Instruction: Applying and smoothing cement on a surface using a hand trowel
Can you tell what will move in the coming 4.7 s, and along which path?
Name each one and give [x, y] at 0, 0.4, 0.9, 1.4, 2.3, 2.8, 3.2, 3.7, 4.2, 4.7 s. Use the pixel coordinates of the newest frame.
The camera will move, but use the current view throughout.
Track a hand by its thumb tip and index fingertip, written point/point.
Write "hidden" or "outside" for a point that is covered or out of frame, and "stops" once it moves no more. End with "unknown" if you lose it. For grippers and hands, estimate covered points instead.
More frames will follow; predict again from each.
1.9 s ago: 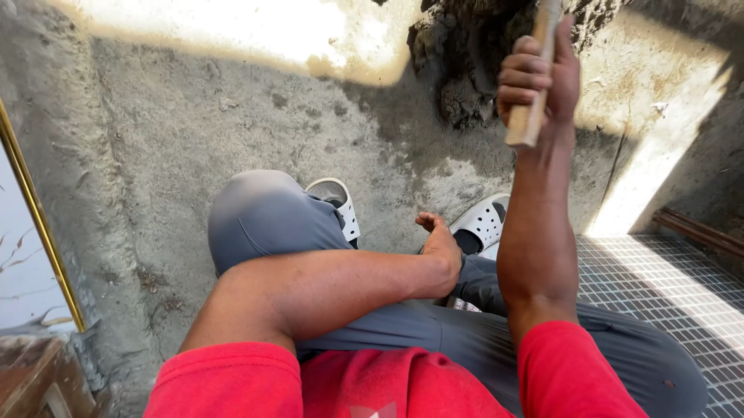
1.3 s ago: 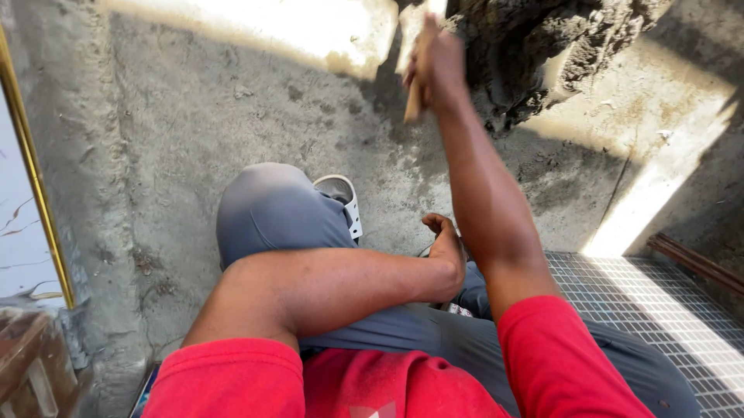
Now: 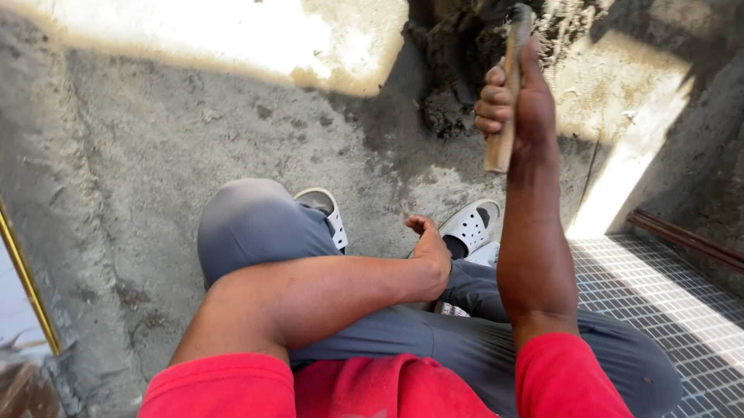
hand trowel with wooden handle: [516, 41] [569, 36] [463, 164] [520, 73] [481, 44] [449, 107] [480, 52] [498, 113] [488, 117] [604, 82]
left hand: [417, 254]/[414, 237] [416, 257]/[418, 236] [433, 256]/[425, 243] [435, 261]/[428, 245] [420, 265]/[420, 240] [434, 253]/[427, 240] [430, 255]/[429, 243] [426, 253]/[431, 240] [426, 257]/[428, 242] [421, 259]/[428, 236]
right hand: [542, 44]/[506, 86] [558, 16]/[549, 56] [472, 186]/[498, 201] [519, 87]/[526, 120] [493, 50]/[466, 84] [461, 124]/[466, 145] [485, 64]/[475, 98] [501, 136]/[512, 157] [497, 146]/[506, 143] [576, 80]/[595, 94]

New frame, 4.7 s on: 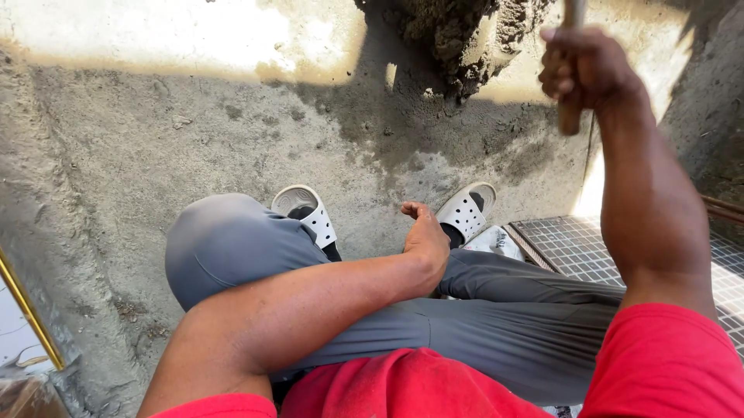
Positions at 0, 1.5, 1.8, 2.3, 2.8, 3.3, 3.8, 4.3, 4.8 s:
hand trowel with wooden handle: [572, 35] [644, 40] [528, 49] [485, 111] [567, 22] outside outside outside outside
left hand: [407, 249]/[414, 224] [426, 266]/[435, 218] [382, 274]/[372, 227] [368, 290]/[358, 254] [375, 297]/[373, 251] [392, 285]/[389, 239] [382, 242]/[380, 231] [376, 242]/[381, 224] [371, 242]/[375, 222]
right hand: [543, 38]/[565, 49] outside/[645, 19] [535, 64]/[555, 89] [501, 124]/[519, 135] [565, 28]/[580, 75] outside outside outside outside

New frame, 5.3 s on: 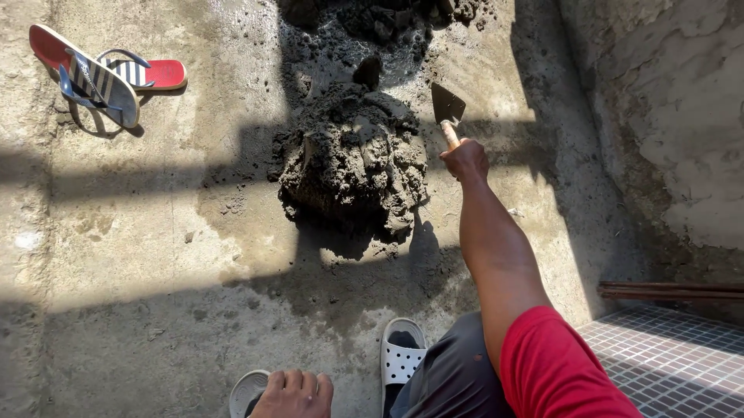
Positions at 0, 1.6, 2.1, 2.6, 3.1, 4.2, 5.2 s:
hand trowel with wooden handle: [449, 123] hidden [438, 115] [436, 119] [431, 119] stops
left hand: [314, 390]/[316, 377] [322, 413]/[313, 391] outside/[312, 387] outside/[312, 382] [328, 413]/[311, 382] outside/[313, 378] outside/[316, 375]

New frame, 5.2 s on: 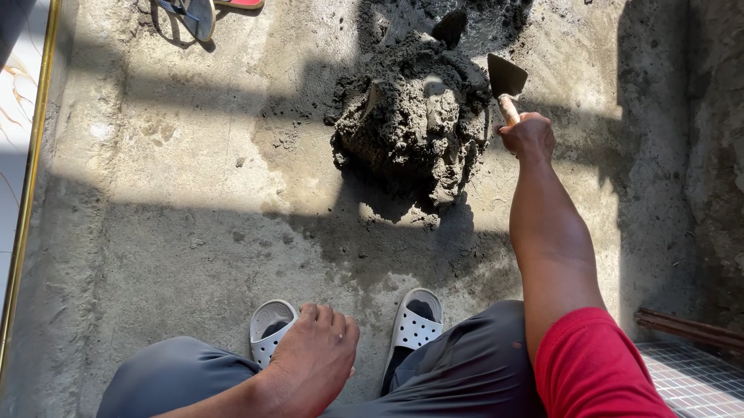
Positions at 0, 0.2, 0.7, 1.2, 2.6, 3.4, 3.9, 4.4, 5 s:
hand trowel with wooden handle: [506, 98] [505, 97] [505, 95] [504, 96] [465, 149] [452, 107] [470, 122] [438, 120] [462, 122]
left hand: [347, 368]/[337, 322] [346, 368]/[337, 322] [345, 360]/[333, 326] [345, 361]/[332, 325] [322, 377]/[329, 337] [319, 383]/[323, 342] [322, 380]/[326, 334] [335, 380]/[340, 335] [328, 383]/[334, 338]
right hand: [503, 128]/[516, 125] [504, 128]/[516, 125] [503, 127]/[515, 126] [502, 126]/[514, 125] [466, 149]/[506, 176] [461, 106]/[477, 142] [479, 124]/[492, 149] [446, 127]/[478, 153] [467, 122]/[491, 150]

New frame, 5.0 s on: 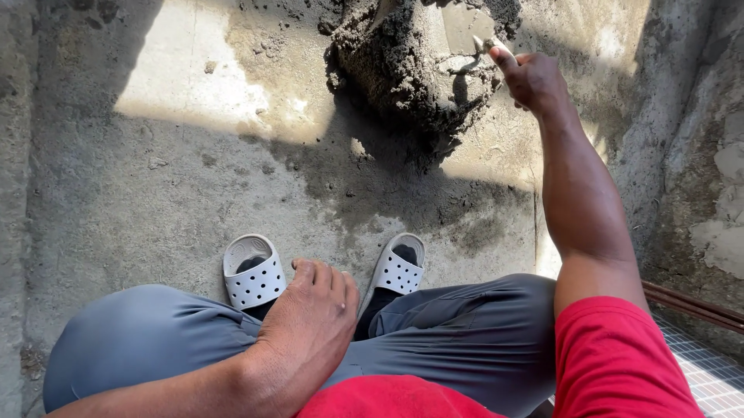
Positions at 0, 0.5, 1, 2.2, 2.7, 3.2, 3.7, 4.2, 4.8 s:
hand trowel with wooden handle: [489, 45] [466, 32] [478, 42] [542, 95] hidden hidden [475, 81] [466, 76] [453, 69]
left hand: [325, 321]/[332, 276] [338, 327]/[337, 282] [333, 319]/[329, 279] [335, 314]/[330, 281] [337, 296]/[337, 261] [327, 298]/[332, 260] [341, 298]/[348, 262] [346, 289]/[350, 253] [325, 305]/[336, 262]
right hand: [496, 46]/[514, 85] [476, 38]/[506, 77] [484, 47]/[506, 82] [562, 94]/[549, 119] unknown

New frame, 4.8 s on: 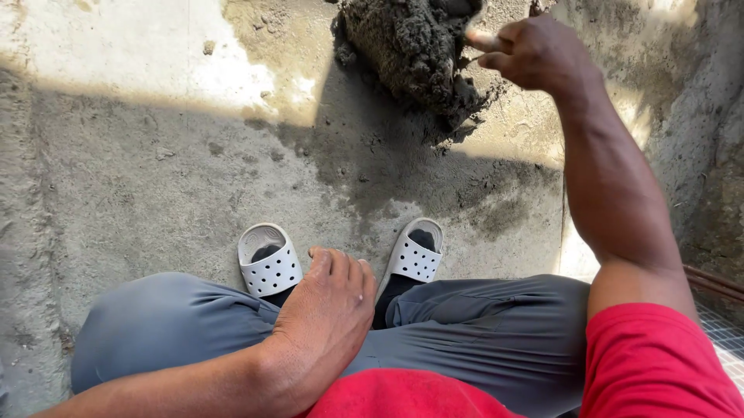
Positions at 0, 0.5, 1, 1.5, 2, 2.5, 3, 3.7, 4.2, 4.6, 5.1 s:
hand trowel with wooden handle: [479, 37] [519, 23] [520, 1] outside [545, 3] [562, 28] [596, 30] [533, 68] [585, 66] [549, 82] [476, 100]
left hand: [337, 310]/[348, 263] [325, 316]/[331, 270] [328, 326]/[329, 278] [309, 317]/[308, 277] [319, 320]/[317, 274] [324, 323]/[327, 268] [327, 321]/[327, 268] [330, 322]/[336, 266] [322, 321]/[328, 267] [343, 322]/[350, 267] [343, 317]/[355, 263]
right hand: [491, 47]/[511, 57] [525, 32]/[531, 23] [528, 25]/[545, 20] outside [567, 29]/[569, 19] [570, 6]/[580, 21] [629, 43]/[641, 35] [555, 66]/[562, 74] [612, 83]/[625, 83] [609, 83]/[580, 78] [486, 98]/[532, 99]

